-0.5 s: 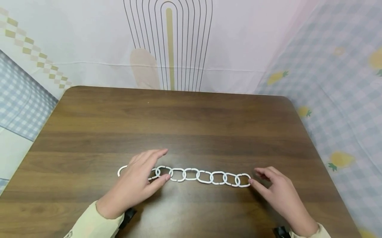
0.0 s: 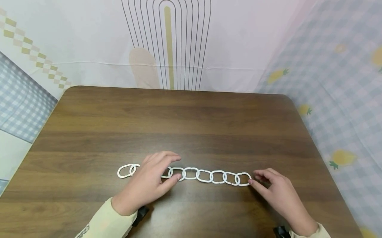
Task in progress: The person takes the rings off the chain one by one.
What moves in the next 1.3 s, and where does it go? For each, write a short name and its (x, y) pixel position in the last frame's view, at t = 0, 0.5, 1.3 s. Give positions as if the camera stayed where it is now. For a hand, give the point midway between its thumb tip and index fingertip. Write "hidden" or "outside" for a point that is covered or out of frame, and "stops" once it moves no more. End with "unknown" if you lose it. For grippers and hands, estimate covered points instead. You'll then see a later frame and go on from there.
left hand: (182, 167) (193, 168) (208, 166)

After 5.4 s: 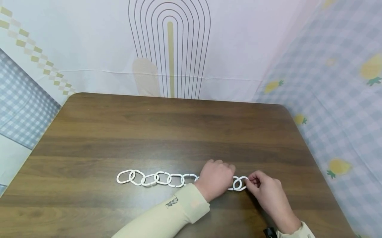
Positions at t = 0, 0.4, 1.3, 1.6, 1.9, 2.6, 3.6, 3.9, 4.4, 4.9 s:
white plastic ring chain: (175, 180) (175, 181) (168, 180) (166, 179) (166, 177) (162, 175) (159, 173) (159, 172) (161, 170) (161, 169)
white plastic ring: (241, 184) (240, 178) (236, 181) (235, 181) (234, 181) (234, 183) (238, 172) (238, 169) (243, 166) (244, 161)
white plastic ring: (236, 183) (233, 176) (231, 173) (230, 173) (229, 173) (225, 168) (220, 164) stops
white plastic ring: hidden hidden hidden hidden (224, 179) (218, 175) (215, 171) stops
left hand: (229, 175) (228, 170) (226, 168) (226, 169) (226, 169) (221, 164) (217, 160) stops
right hand: (248, 180) (249, 178) (244, 182) (243, 183) (241, 184) (242, 186) (246, 169) (244, 164) (247, 160) (245, 156)

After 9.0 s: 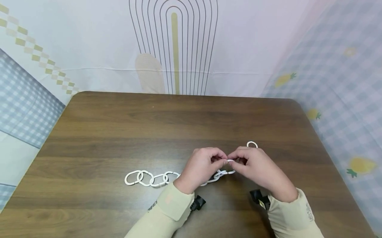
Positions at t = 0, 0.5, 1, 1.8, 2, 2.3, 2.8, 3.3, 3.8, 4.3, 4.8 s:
white plastic ring chain: (171, 177) (171, 176) (170, 176) (168, 175) (168, 175) (167, 174) (167, 174) (166, 174) (166, 174) (164, 174) (163, 174)
white plastic ring: (230, 167) (229, 166) (227, 162) (227, 153) (226, 153) (226, 154) (226, 154) (226, 154) (229, 153) (234, 147) (240, 144)
white plastic ring: (221, 173) (220, 173) (218, 169) (220, 159) (219, 159) (219, 159) (219, 159) (218, 159) stops
left hand: (229, 160) (229, 160) (224, 157) (221, 157) (220, 156) (220, 156) (219, 155) (218, 156) stops
right hand: (229, 161) (227, 161) (228, 159) (233, 152) (232, 152) (231, 152) (231, 153) (232, 153) (234, 151) (240, 149) (246, 146)

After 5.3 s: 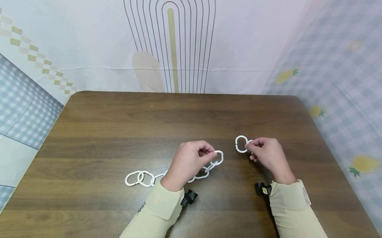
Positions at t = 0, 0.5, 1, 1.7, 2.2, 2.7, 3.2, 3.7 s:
white plastic ring chain: (164, 175) (163, 175) (162, 175) (162, 175) (161, 176) (162, 176) (189, 178) (190, 178)
right hand: (248, 147) (247, 147) (248, 148) (243, 153) (242, 155) (242, 155) (248, 152) (244, 151)

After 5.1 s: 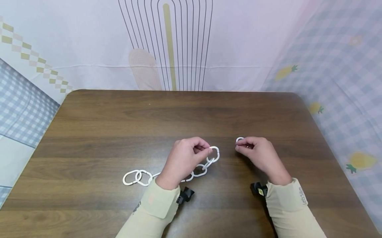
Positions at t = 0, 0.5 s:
right hand: (237, 146) (228, 152)

